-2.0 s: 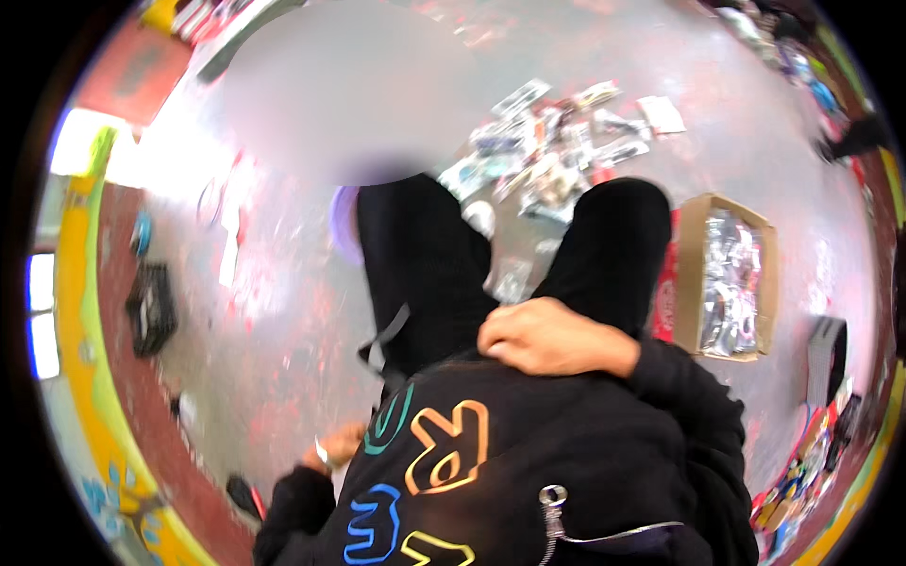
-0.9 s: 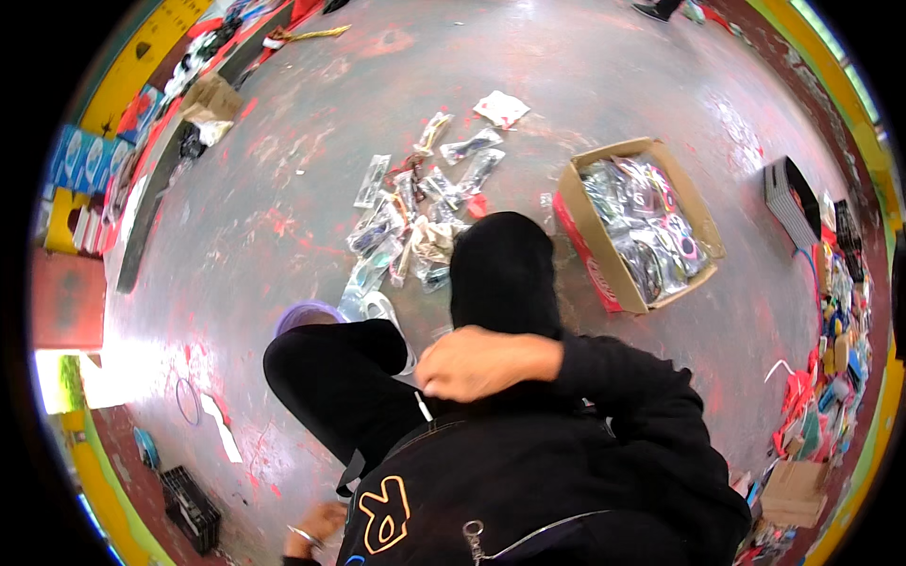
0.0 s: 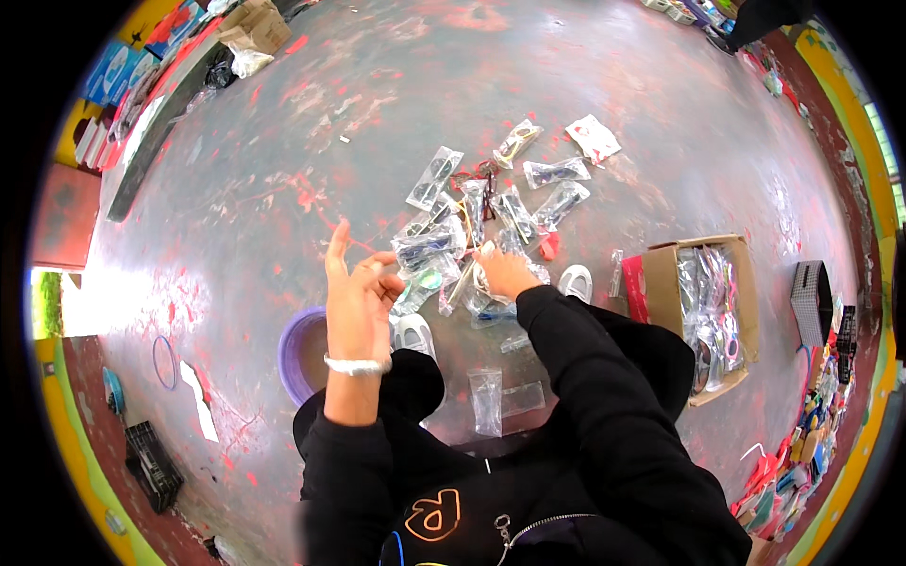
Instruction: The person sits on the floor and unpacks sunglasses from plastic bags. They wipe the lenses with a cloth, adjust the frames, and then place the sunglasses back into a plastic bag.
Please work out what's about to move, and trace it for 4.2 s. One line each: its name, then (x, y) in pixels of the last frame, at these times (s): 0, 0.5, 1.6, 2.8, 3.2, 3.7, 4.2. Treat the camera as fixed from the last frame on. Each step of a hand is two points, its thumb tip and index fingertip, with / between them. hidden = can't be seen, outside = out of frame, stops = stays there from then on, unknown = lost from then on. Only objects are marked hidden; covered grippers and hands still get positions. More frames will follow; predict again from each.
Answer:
beige wiping cloth: (480, 279) (496, 262) (739, 239) (671, 271) stops
left hand: (389, 272)/(371, 235) (518, 389)/(530, 368) (495, 389)/(496, 370) (494, 405)/(492, 398) (497, 418)/(493, 414) (503, 426)/(495, 417) (496, 421)/(490, 411)
right hand: (489, 269)/(482, 257) (490, 285)/(492, 280) (767, 212)/(763, 195) (672, 229)/(675, 226) (520, 217)/(516, 213) (458, 295)/(453, 288) (473, 297)/(477, 298)

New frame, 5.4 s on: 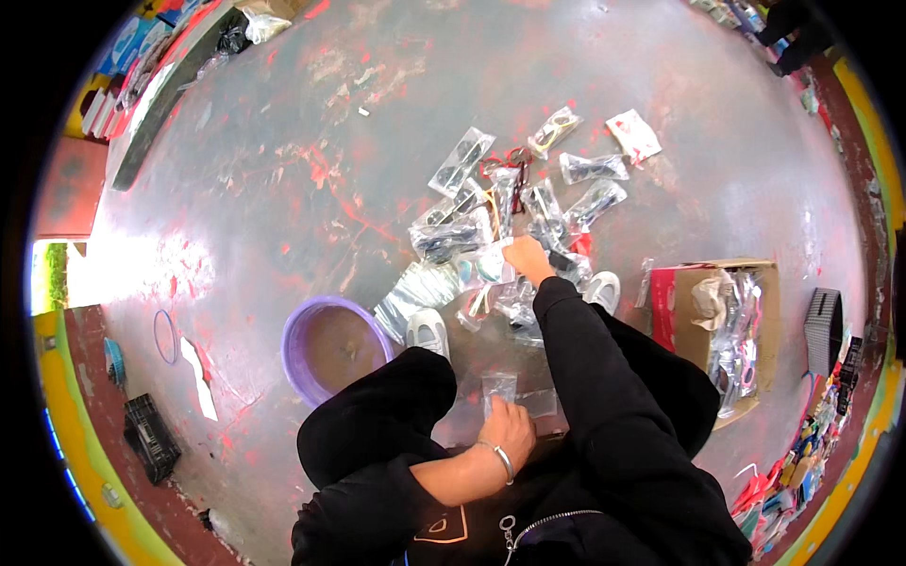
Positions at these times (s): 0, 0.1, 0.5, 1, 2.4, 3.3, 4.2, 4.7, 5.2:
green mirrored aviator sunglasses: (484, 265) (491, 267) (563, 260) (577, 453) (532, 344) (528, 341) (514, 333) (521, 365) (520, 361)
clear plastic sleeve: (484, 265) (491, 267) (566, 253) (599, 445) (541, 342) (537, 333) (522, 323) (522, 365) (526, 356)
left hand: (521, 438)/(514, 428) (525, 433)/(519, 425) (521, 318)/(515, 272) (561, 376)/(567, 339) (513, 275)/(525, 285) (502, 270)/(515, 284) (480, 284)/(489, 299) (494, 298)/(512, 302) (490, 295)/(500, 311)
right hand: (509, 256)/(513, 257) (512, 255)/(516, 256) (567, 220)/(562, 220) (626, 291)/(622, 299) (516, 298)/(546, 285) (507, 314)/(524, 313) (507, 291)/(518, 293) (517, 299)/(527, 299) (512, 301)/(528, 309)

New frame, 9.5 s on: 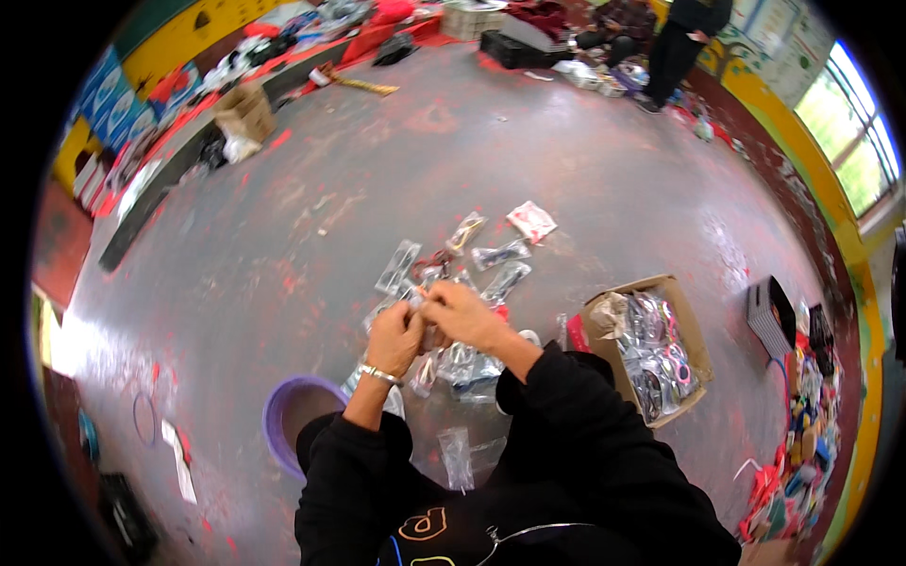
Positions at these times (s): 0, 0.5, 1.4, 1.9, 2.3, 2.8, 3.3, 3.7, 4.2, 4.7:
green mirrored aviator sunglasses: (429, 330) (418, 315) (420, 317) (416, 301) (392, 263) (404, 258) (446, 239) (433, 258) (401, 290) (412, 353)
clear plastic sleeve: (423, 314) (419, 312) (408, 311) (406, 301) (410, 262) (350, 261) (316, 282) hidden hidden hidden
left hand: (419, 313)/(411, 324) (397, 309)/(394, 319) (420, 315)/(412, 323) (429, 315)/(422, 314) (321, 277)/(346, 264) (289, 286)/(295, 284) (263, 302)/(264, 296) (210, 499)/(204, 504) (269, 538)/(264, 539) (393, 327)/(404, 341)
right hand: (424, 304)/(434, 314) (441, 293)/(449, 293) (429, 326)/(435, 323) (435, 306)/(438, 305) (446, 272)/(446, 275) (458, 263)/(458, 261) (483, 249)/(483, 253) (467, 258)/(471, 263) (438, 281)/(441, 281) (441, 316)/(447, 321)

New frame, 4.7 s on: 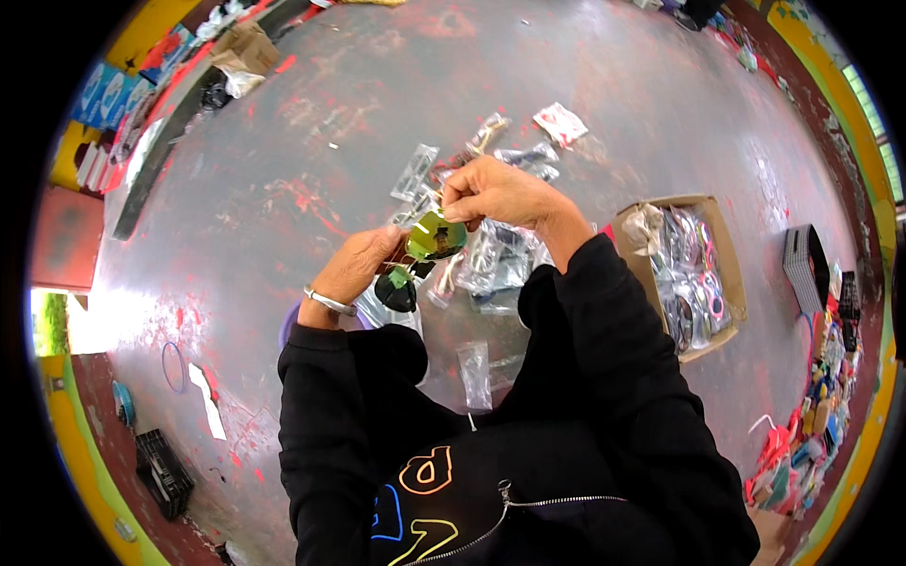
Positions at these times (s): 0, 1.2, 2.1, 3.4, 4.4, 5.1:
beige wiping cloth: (643, 229) (643, 229) (643, 228) (391, 218) (431, 180) (461, 187)
green mirrored aviator sunglasses: (418, 259) (422, 263) (400, 236) (425, 220) (418, 247) (409, 209)
left hand: (396, 230)/(411, 245) (432, 226)/(444, 235) (383, 206)/(404, 208) (410, 204)/(426, 194) (422, 211)/(433, 200) (394, 181)/(403, 181)
right hand: (450, 216)/(458, 222) (433, 213)/(441, 220) (644, 241)/(656, 215) (413, 213)/(416, 203) (431, 166)/(437, 164) (460, 169)/(454, 170)

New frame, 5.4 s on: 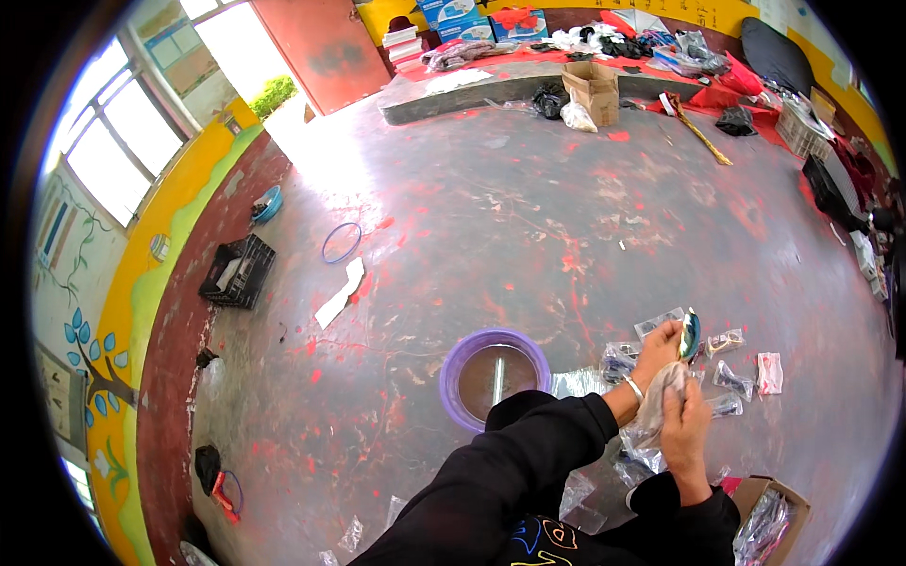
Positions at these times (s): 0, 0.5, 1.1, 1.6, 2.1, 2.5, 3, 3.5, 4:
beige wiping cloth: (662, 400) (710, 396) (714, 394) (678, 426) (691, 402) (698, 418) (760, 398) (716, 419) (718, 421)
green mirrored aviator sunglasses: (688, 340) (660, 345) (677, 376) (674, 356) (690, 360) (673, 344) (680, 357) (686, 363) (723, 391)
left hand: (683, 330)/(686, 332) (658, 308)/(666, 320) (692, 351)/(698, 352) (678, 325)/(685, 330) (697, 345)/(702, 327) (682, 331)/(697, 322) (686, 346)/(708, 343) (694, 361)/(716, 358) (715, 400)/(720, 395)
right hand: (674, 388)/(675, 386) (727, 366)/(715, 368) (750, 362)/(749, 373) (672, 409)/(675, 410) (684, 402)/(694, 401) (732, 386)/(727, 392) (782, 369)/(765, 366) (741, 380)/(735, 385) (720, 395)/(720, 403)

